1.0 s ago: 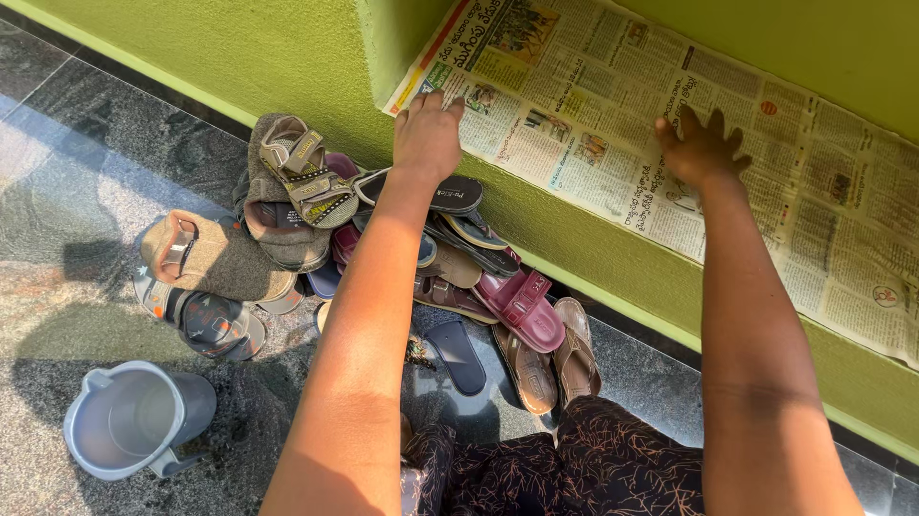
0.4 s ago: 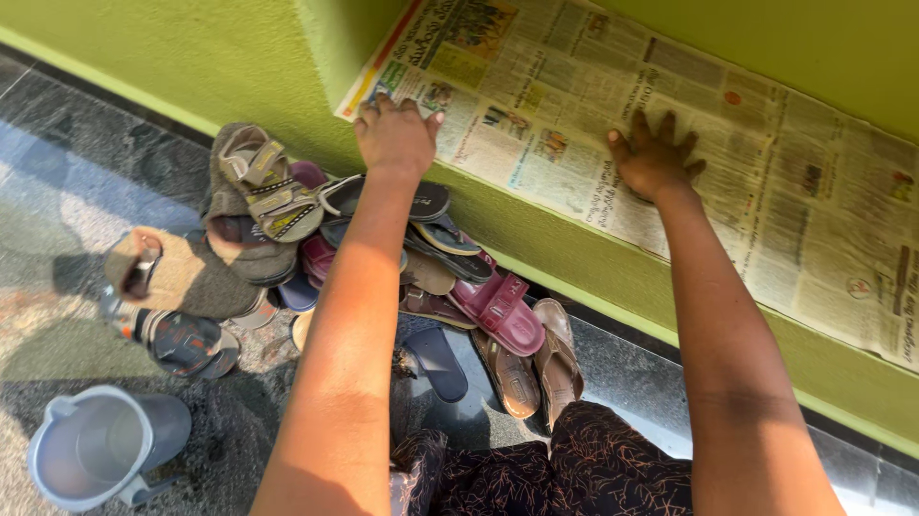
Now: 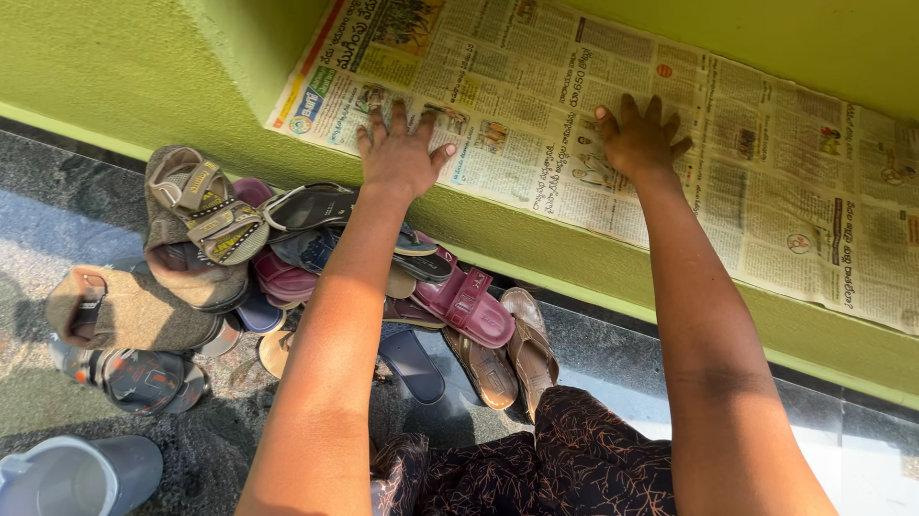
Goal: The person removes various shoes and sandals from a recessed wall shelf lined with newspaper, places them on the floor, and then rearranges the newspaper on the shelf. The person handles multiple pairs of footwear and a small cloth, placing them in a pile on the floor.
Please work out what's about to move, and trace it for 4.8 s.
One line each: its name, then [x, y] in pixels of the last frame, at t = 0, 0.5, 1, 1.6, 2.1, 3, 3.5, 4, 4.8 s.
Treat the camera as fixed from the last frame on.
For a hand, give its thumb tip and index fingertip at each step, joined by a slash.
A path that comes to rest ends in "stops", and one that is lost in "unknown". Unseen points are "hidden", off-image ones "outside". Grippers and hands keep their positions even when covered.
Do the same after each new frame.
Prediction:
newspaper shelf liner: [603, 122] [611, 139] [599, 145] [596, 139] [598, 145] [598, 145] [612, 105] stops
tan beaded sandal: [279, 354] [279, 354] [279, 354] [279, 354] [279, 354] [279, 354] [279, 354] [279, 354] [307, 355]
left hand: [449, 144]/[428, 109] [558, 171]/[549, 120] [686, 210]/[664, 165] [696, 213]/[675, 167] [702, 205]/[682, 162] [632, 187]/[603, 144] [583, 140]/[587, 102] [182, 213]/[178, 217] [293, 307]/[285, 295]
right hand: [599, 109]/[625, 93] [773, 171]/[791, 154] [754, 210]/[779, 201] [795, 225]/[827, 221] [808, 208]/[859, 198] [736, 187]/[759, 169] [866, 154]/[881, 160] [404, 219]/[430, 224] [318, 373]/[324, 329]

